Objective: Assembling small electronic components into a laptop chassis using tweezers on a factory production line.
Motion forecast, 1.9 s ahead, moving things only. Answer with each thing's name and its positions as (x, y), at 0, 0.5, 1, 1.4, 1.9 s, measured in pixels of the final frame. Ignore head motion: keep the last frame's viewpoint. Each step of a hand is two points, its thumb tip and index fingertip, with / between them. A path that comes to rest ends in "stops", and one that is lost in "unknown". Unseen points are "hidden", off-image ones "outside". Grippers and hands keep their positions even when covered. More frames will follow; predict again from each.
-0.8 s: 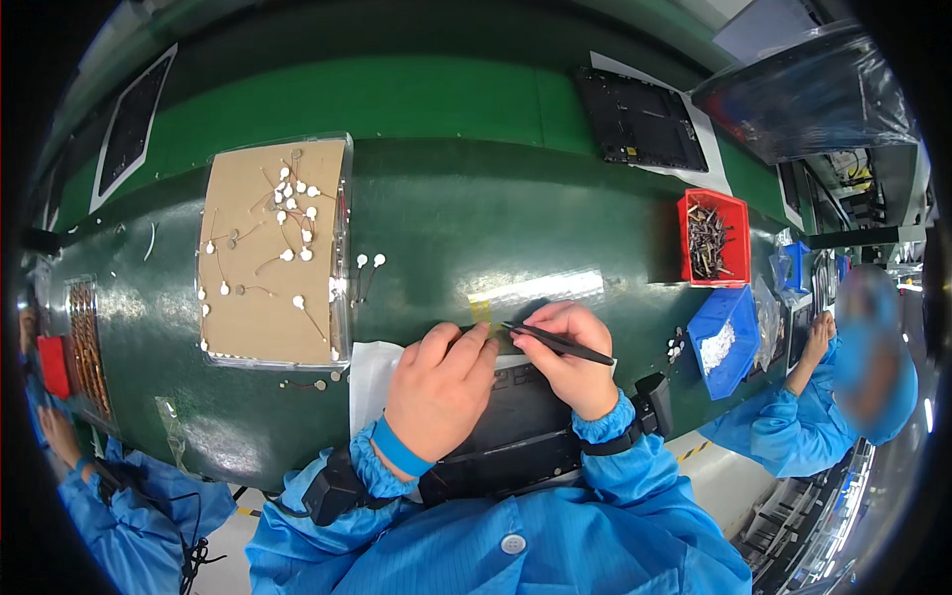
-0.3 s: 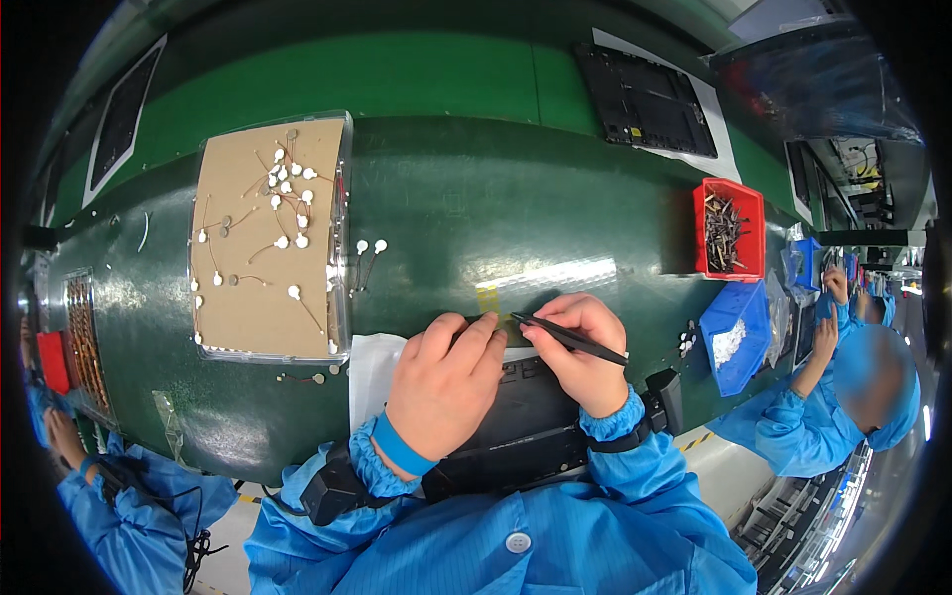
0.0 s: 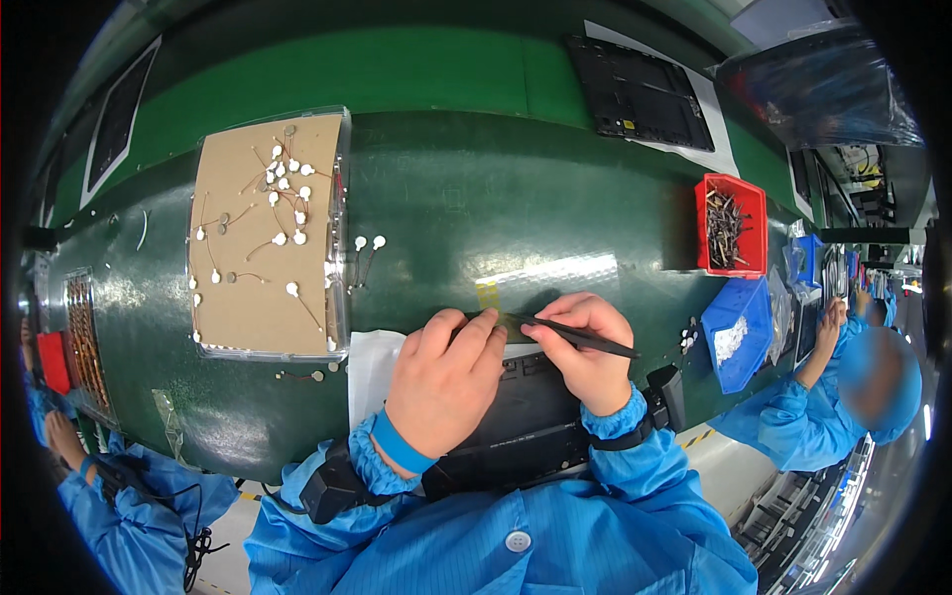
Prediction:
black tweezers: (577, 336) (613, 367) (613, 369) stops
left hand: (488, 365)/(496, 334) (515, 387)/(534, 362) (508, 387)/(538, 363) (520, 387)/(538, 359) (488, 368)/(498, 346)
right hand: (536, 331)/(559, 327) (576, 367)/(598, 363) (575, 366)/(593, 364) (570, 366)/(590, 363) (564, 366)/(584, 365)

